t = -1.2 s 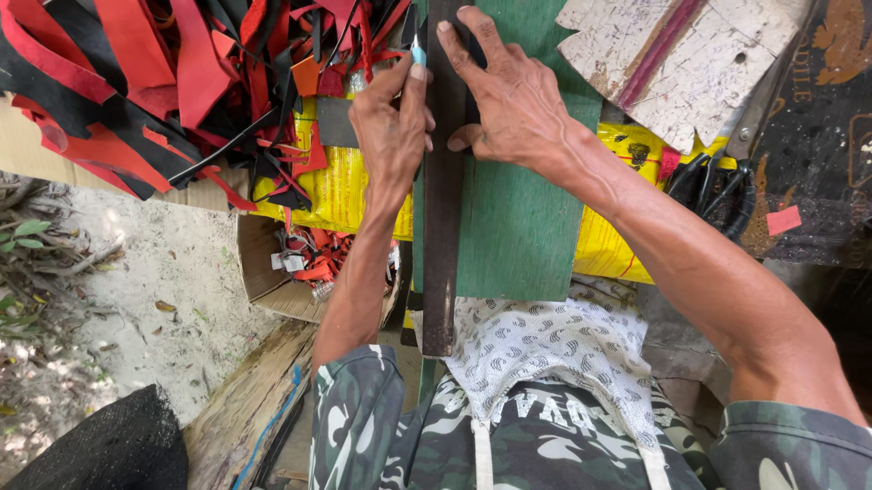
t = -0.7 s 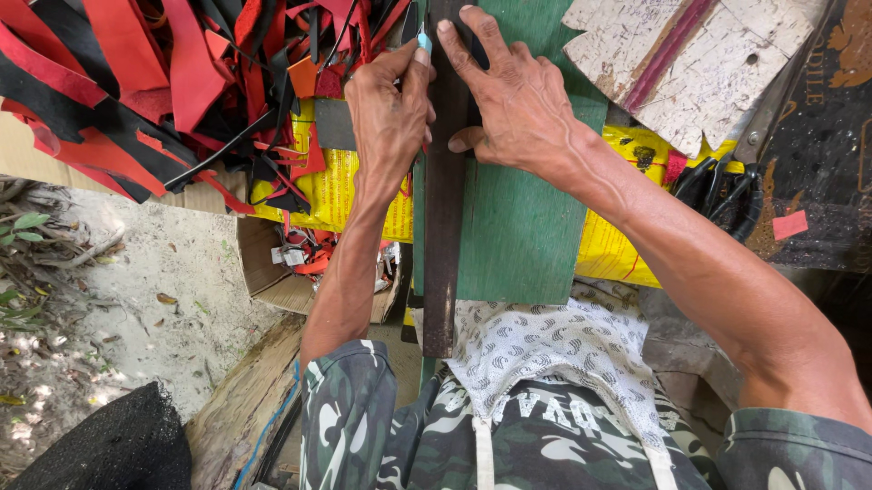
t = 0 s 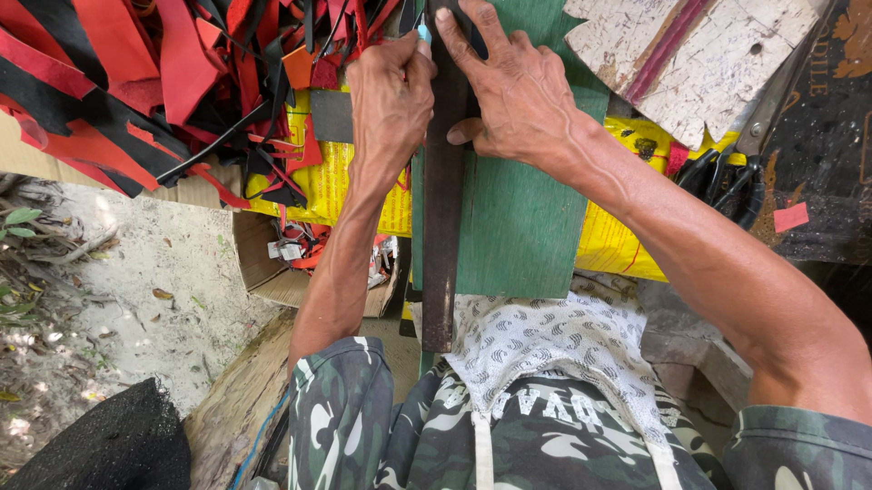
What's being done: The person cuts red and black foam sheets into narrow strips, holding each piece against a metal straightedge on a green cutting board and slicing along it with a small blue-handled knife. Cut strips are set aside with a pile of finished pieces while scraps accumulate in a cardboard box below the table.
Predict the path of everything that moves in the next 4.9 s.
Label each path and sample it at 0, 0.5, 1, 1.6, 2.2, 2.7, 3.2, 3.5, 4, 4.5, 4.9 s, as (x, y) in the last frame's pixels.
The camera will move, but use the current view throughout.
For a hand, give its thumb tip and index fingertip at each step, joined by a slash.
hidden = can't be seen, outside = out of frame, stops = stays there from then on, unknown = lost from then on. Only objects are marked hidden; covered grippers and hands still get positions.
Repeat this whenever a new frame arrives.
small blue-handled knife: (424, 33) (423, 40) (423, 91) (424, 120) (416, 178) (421, 26) (422, 34) (422, 37) (424, 45) (424, 100) (425, 128)
left hand: (422, 38)/(426, 67) (422, 47)/(422, 75) (421, 102)/(420, 91) (424, 133)/(422, 126) (418, 191)/(420, 171) (423, 29)/(421, 11) (418, 43)/(418, 24) (418, 49)/(414, 24) (421, 49)/(423, 41) (416, 116)/(422, 100) (422, 135)/(422, 125)

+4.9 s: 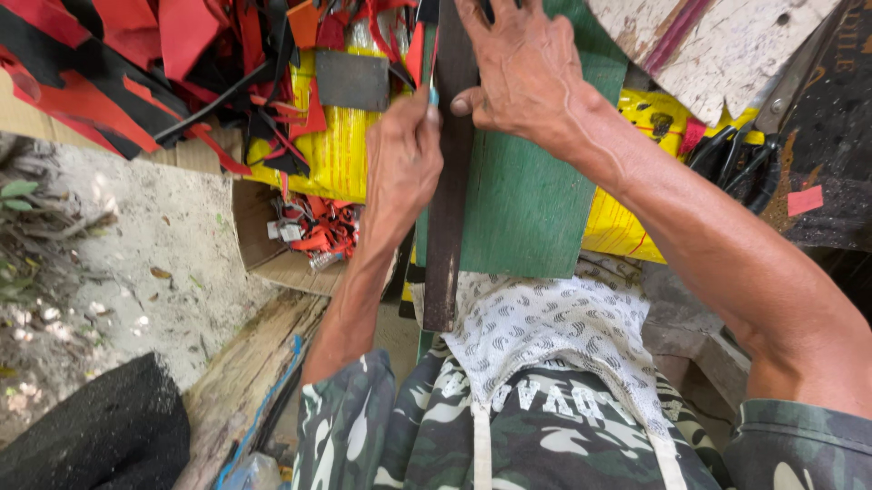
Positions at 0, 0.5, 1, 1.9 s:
small blue-handled knife: (433, 95) (430, 153) outside outside
left hand: (430, 102)/(430, 93) (425, 173)/(430, 145) (429, 7)/outside outside/(433, 5)

